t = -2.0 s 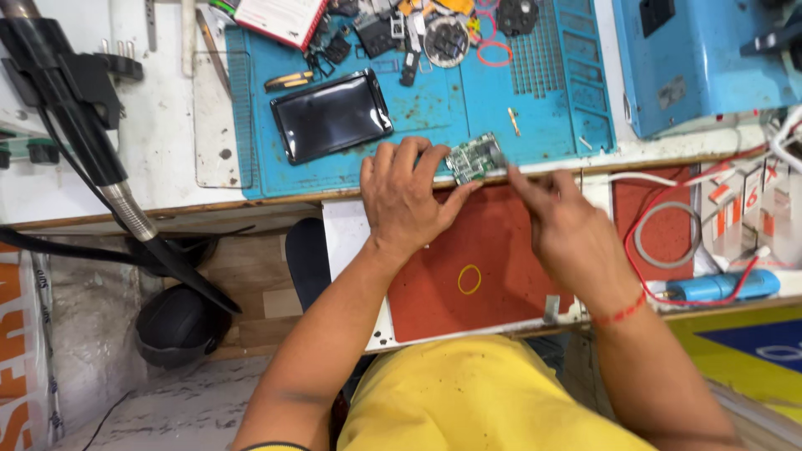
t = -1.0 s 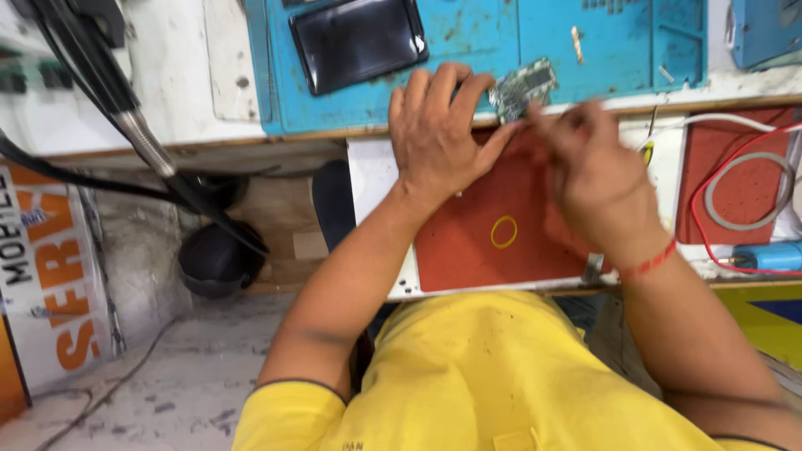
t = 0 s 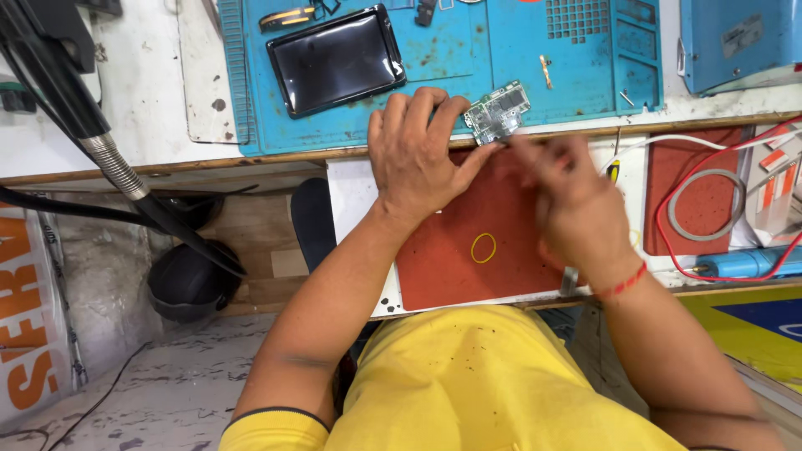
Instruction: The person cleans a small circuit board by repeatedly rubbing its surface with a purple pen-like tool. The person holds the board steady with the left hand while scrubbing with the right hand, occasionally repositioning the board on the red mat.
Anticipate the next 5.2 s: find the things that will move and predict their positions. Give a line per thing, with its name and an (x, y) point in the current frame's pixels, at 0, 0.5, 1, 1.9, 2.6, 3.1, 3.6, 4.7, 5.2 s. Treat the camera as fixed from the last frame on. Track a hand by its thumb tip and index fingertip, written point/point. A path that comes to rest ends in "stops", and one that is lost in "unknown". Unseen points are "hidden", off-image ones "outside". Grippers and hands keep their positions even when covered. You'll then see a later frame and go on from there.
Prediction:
purple cleaning brush: (506, 135) (502, 127) (522, 92) (523, 95) (522, 123) (494, 138) (525, 85) (514, 123) (519, 93)
right hand: (548, 185)/(518, 138) (540, 173)/(520, 132) (549, 160)/(517, 123) (540, 163)/(516, 123) (545, 161)/(520, 125) (533, 177)/(503, 142) (545, 160)/(521, 113) (547, 166)/(517, 128) (540, 157)/(518, 119)

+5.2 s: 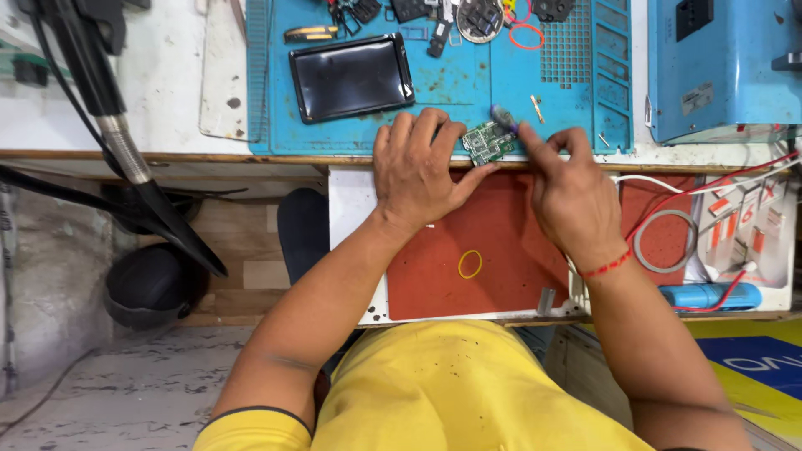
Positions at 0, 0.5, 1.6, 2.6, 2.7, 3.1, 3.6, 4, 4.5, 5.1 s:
purple cleaning brush: (511, 124) (517, 128) (501, 145) (509, 126) (475, 158) (481, 158) (479, 162) (519, 122) (515, 127) (518, 120)
left hand: (488, 170)/(460, 134) (490, 173)/(461, 131) (485, 164)/(457, 126) (484, 172)/(469, 132) (485, 168)/(470, 125) (485, 166)/(471, 121) (486, 164)/(469, 127) (493, 167)/(470, 128) (491, 165)/(472, 123) (490, 165)/(465, 127)
right hand: (525, 182)/(509, 146) (537, 176)/(518, 139) (526, 180)/(503, 143) (542, 177)/(514, 141) (536, 180)/(496, 145) (543, 178)/(506, 143) (525, 204)/(501, 156) (534, 172)/(524, 127) (531, 171)/(521, 126) (543, 177)/(520, 131)

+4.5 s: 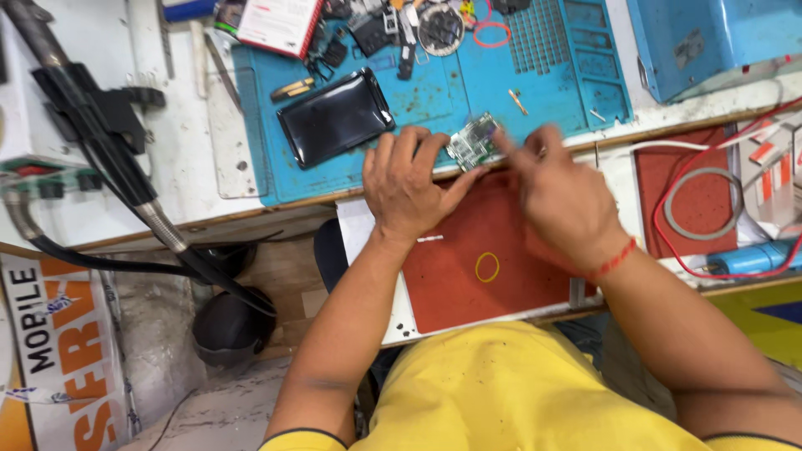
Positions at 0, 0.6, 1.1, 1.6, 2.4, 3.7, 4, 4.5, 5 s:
purple cleaning brush: (493, 132) (493, 124) (490, 130) (491, 146) (475, 164) (481, 158) (497, 138) (489, 130) (488, 117)
left hand: (478, 173)/(446, 140) (477, 174)/(441, 145) (478, 173)/(440, 145) (475, 174)/(443, 144) (472, 174)/(432, 127) (473, 173)/(438, 141) stops
right hand: (521, 170)/(498, 129) (533, 174)/(499, 134) (520, 180)/(495, 141) (527, 181)/(496, 139) (519, 202)/(482, 152) (518, 197)/(487, 159) (528, 191)/(495, 148) (518, 187)/(485, 151) (520, 171)/(491, 134)

